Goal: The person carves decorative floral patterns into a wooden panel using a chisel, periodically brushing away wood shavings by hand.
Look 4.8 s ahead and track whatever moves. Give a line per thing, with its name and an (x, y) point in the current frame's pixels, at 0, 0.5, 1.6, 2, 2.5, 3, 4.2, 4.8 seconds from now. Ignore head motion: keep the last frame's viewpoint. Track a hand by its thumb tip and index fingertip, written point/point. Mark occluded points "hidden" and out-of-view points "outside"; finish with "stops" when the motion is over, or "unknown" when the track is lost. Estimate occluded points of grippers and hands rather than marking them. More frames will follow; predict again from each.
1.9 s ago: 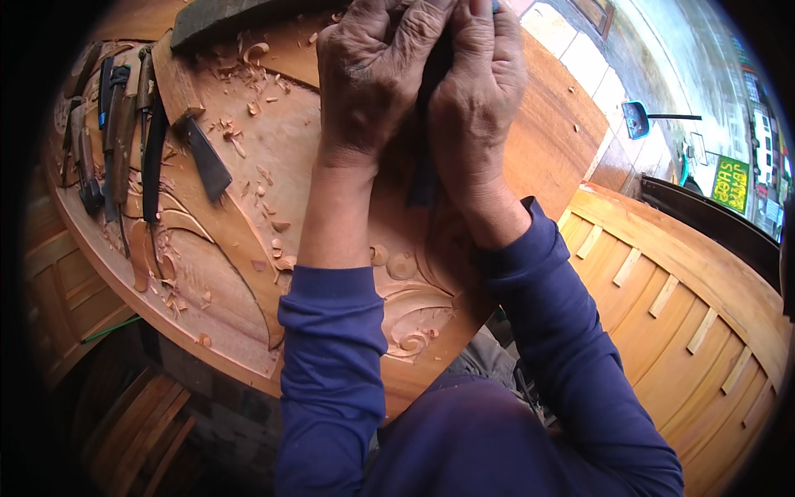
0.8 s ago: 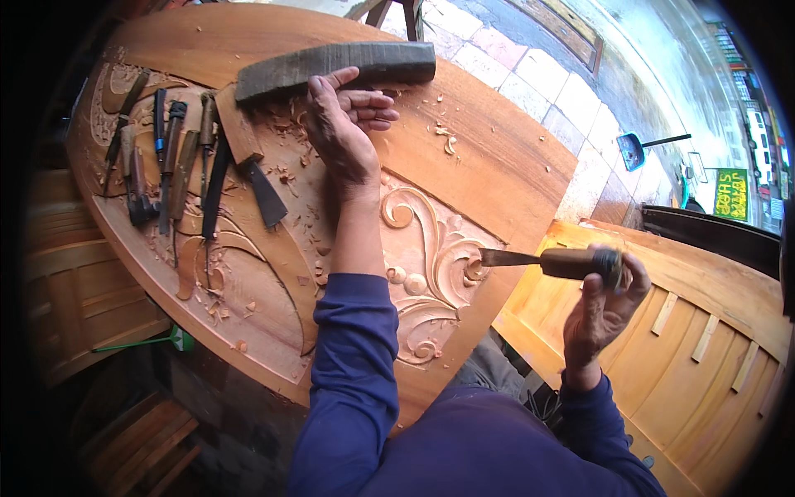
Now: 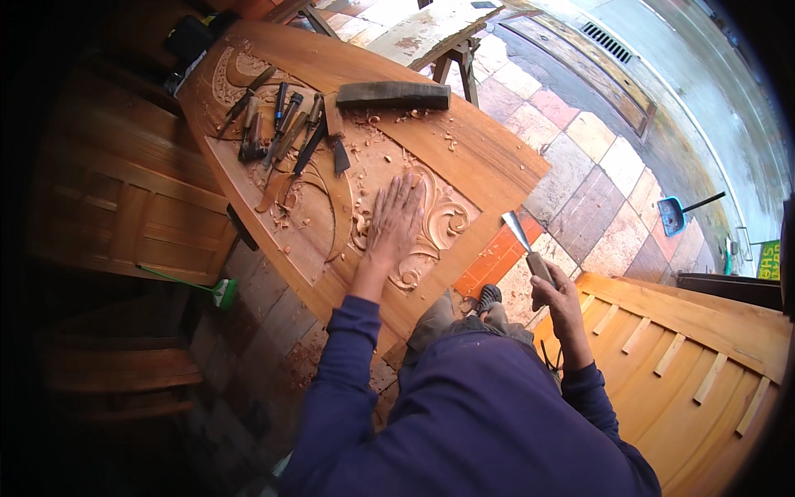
chisel with dark round handle: (532, 255) (565, 242) (377, 213) (266, 155) (283, 144) stops
wide chisel with square wooden handle: (335, 134) (335, 134) (335, 134) (335, 134) (335, 134) (325, 126) (552, 260) (528, 222)
left hand: (422, 213)/(420, 182) (476, 309)/(469, 276) (383, 224)/(362, 206) (282, 145)/(269, 138) (294, 122)/(279, 113) (332, 137)/(304, 112) (503, 277)/(484, 239) (471, 273)/(452, 239)
right hand: (536, 278)/(535, 263) (571, 262)/(563, 248) (566, 259)/(555, 250) (544, 269)/(546, 256) (538, 298)/(545, 286) (515, 294)/(524, 279) (551, 305)/(550, 268) (528, 262)/(524, 249)

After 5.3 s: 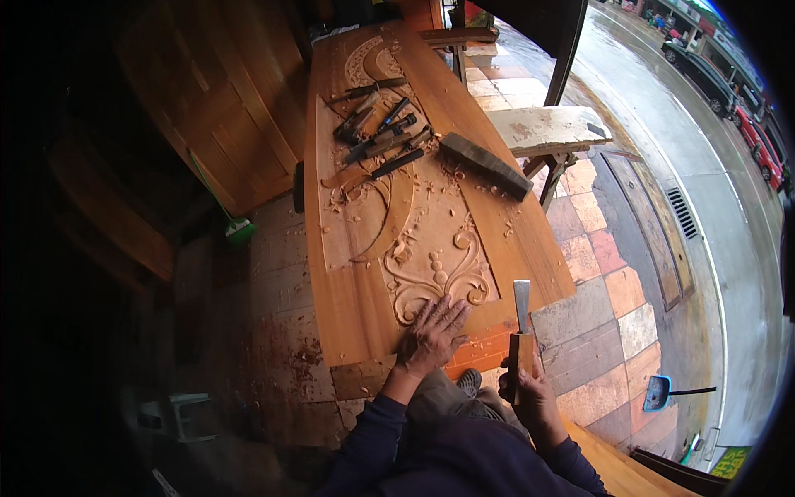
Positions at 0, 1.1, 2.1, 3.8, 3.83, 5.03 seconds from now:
wide chisel with square wooden handle: (522, 335) (461, 353) (457, 352) (465, 347) (466, 348) (458, 329)
left hand: (465, 337)/(468, 306) (489, 362)/(483, 353) (483, 354)/(477, 348) (487, 336)/(475, 340) (488, 340)/(476, 343) (483, 318)/(470, 315)
right hand: (521, 371)/(516, 353) (487, 373)/(472, 363) (482, 368)/(472, 357) (503, 369)/(501, 356) (501, 376)/(500, 361) (483, 341)/(477, 331)

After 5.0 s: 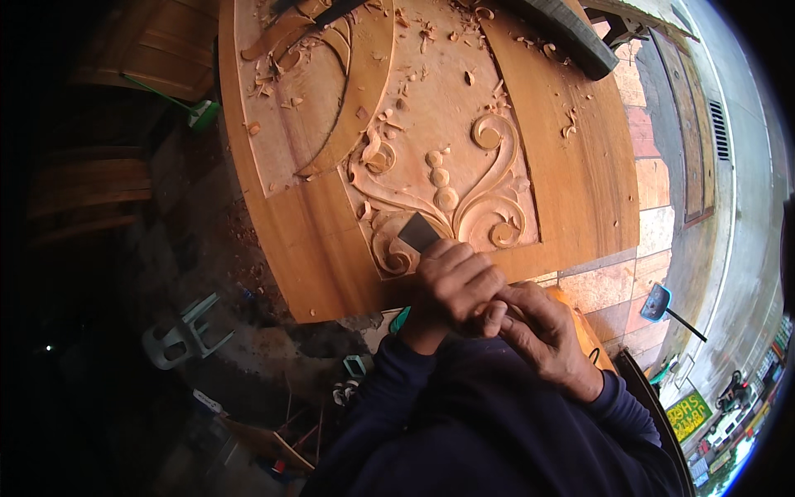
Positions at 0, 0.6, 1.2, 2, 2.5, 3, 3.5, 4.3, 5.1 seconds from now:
wide chisel with square wooden handle: (470, 281) (489, 284) (488, 278) (484, 268) (480, 262) (471, 257) (529, 263) (504, 151) (403, 152)
left hand: (511, 296)/(491, 275) (526, 302)/(509, 282) (520, 286)/(502, 275) (511, 269)/(503, 263) (503, 260)/(497, 256) (491, 252)/(489, 251) (506, 295)/(509, 254) (334, 92)/(355, 49) (335, 73)/(340, 44)
right hand: (505, 319)/(498, 294) (526, 320)/(515, 298) (523, 314)/(511, 292) (524, 302)/(511, 277) (515, 300)/(505, 272) (505, 292)/(493, 263) (556, 310)/(553, 274) (542, 80)/(503, 57) (373, 68)/(353, 68)

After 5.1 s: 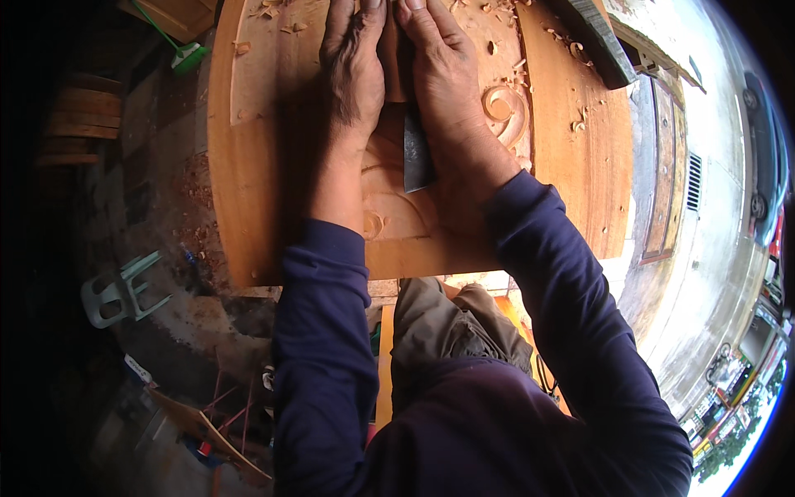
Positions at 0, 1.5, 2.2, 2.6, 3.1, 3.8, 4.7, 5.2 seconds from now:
wide chisel with square wooden handle: (407, 102) (420, 113) (433, 138) (436, 151) (459, 155) (415, 98) (533, 138) (542, 276)
left hand: outside (393, 5)/outside (433, 20)/outside (442, 36)/(450, 2) (422, 21)/outside outside outside (322, 14)/outside
right hand: (406, 4)/outside (437, 21)/(418, 7) (462, 47)/(450, 24) (467, 82)/(472, 53) (533, 73)/(481, 52) (437, 10)/outside (577, 93)/(586, 57) (567, 346)/(586, 300)

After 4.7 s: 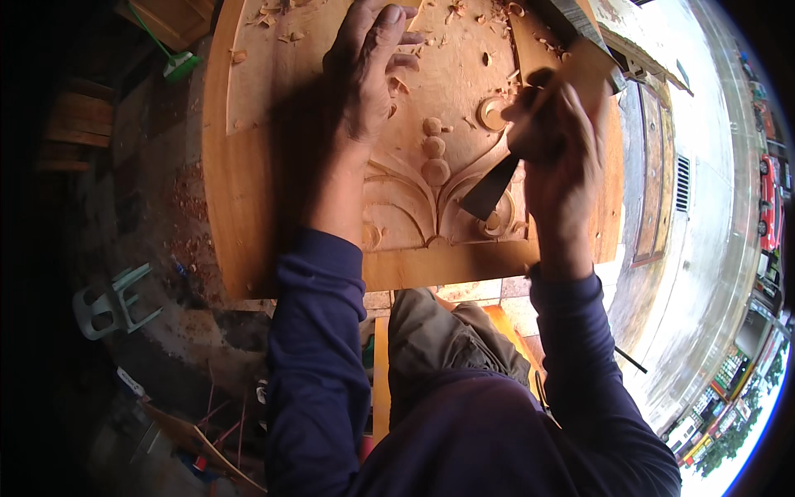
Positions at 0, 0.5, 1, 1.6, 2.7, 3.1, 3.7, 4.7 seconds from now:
wide chisel with square wooden handle: (524, 147) (535, 281) (452, 320) (441, 306) (445, 299) (437, 290) (440, 290) (437, 280)
left hand: (390, 4)/outside (319, 25)/(347, 5) (486, 384)/(506, 349) (449, 362)/(445, 334) (465, 347)/(456, 331) (458, 327)/(451, 317) (464, 328)/(458, 320) (461, 312)/(457, 309)
right hand: (566, 101)/(574, 66) (563, 349)/(580, 303) (443, 388)/(456, 346) (406, 373)/(414, 359) (416, 363)/(429, 331) (406, 351)/(435, 311) (411, 360)/(436, 317) (402, 349)/(440, 305)

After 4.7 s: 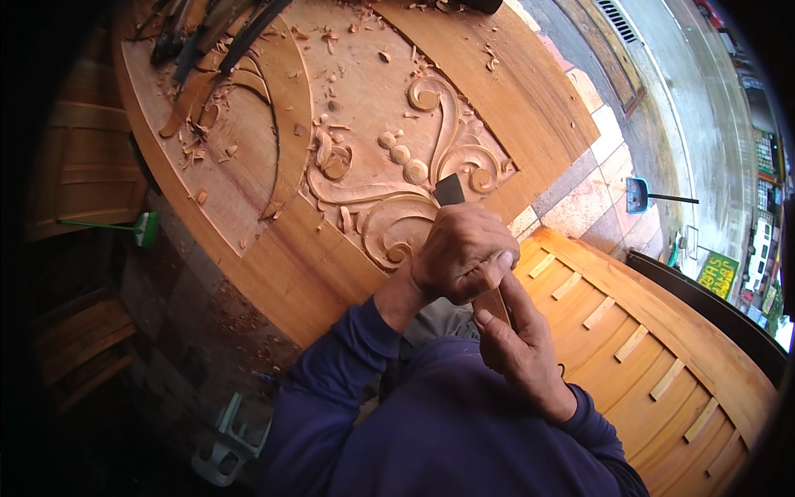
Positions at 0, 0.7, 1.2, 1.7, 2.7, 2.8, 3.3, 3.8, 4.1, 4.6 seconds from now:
wide chisel with square wooden handle: (472, 248) (469, 243) (467, 236) (530, 254) (465, 97) (412, 115) (400, 149) (405, 154) (404, 163) (399, 167)
left hand: (505, 262)/(502, 260) (502, 260)/(497, 261) (501, 251)/(493, 250) (543, 333)/(575, 294) (316, 94)/(329, 62) (295, 93)/(311, 55) (292, 89)/(280, 68) (293, 90)/(289, 71) (283, 99)/(277, 70) (270, 115)/(278, 88)
right hand: (480, 317)/(487, 265) (482, 317)/(487, 267) (482, 302)/(486, 252) (542, 319)/(544, 278) (495, 32)/(442, 17) (398, 47)/(376, 26) (357, 92)/(339, 48) (351, 101)/(329, 49) (348, 109)/(319, 64) (346, 119)/(313, 72)

